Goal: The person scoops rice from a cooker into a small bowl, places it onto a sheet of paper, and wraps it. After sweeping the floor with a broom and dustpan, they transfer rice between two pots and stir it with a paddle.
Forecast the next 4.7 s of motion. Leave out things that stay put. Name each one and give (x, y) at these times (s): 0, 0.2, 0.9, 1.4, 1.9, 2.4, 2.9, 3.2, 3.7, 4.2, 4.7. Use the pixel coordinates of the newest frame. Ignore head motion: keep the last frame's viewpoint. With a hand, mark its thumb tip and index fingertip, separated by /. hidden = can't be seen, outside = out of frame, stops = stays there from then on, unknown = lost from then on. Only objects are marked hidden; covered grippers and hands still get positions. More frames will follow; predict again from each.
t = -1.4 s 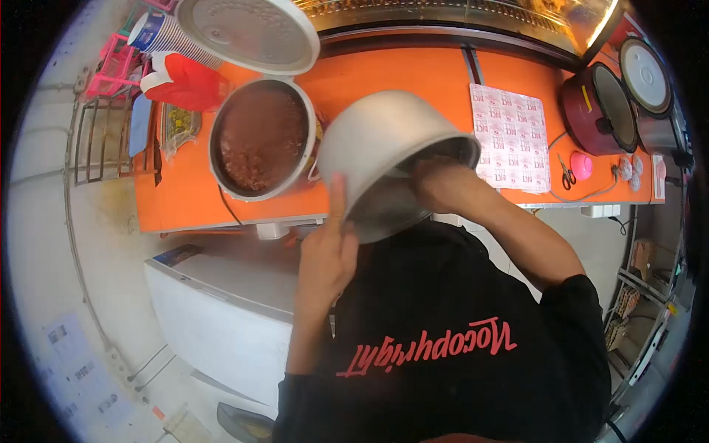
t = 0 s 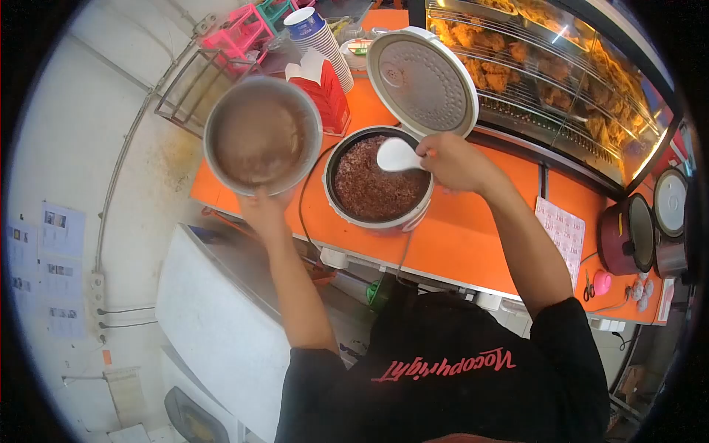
silver metal inner pot: (263, 137) (245, 175) (266, 197) stops
white plastic rice paddle: (401, 156) (393, 179) (390, 150) (388, 162) (390, 181) (375, 162) (379, 154) (358, 160) (371, 166) (394, 183) (431, 179)
left hand: (263, 183)/(247, 171) (250, 206)/(239, 197) (268, 224)/(267, 219) (263, 243)/(271, 240) (316, 253)/(318, 249) (316, 245)/(315, 240) (343, 242)/(335, 231) (363, 244)/(344, 222) (365, 246)/(343, 218) (351, 250)/(337, 233) (349, 104)/(347, 86)
right hand: (427, 165)/(423, 170) (413, 187)/(405, 184) (404, 160)/(405, 157) (408, 168)/(406, 166) (409, 187)/(405, 182) (390, 172)/(387, 168) (397, 159)/(400, 162) (377, 162)/(380, 165) (391, 166)/(394, 164) (413, 190)/(410, 186) (447, 206)/(439, 191)

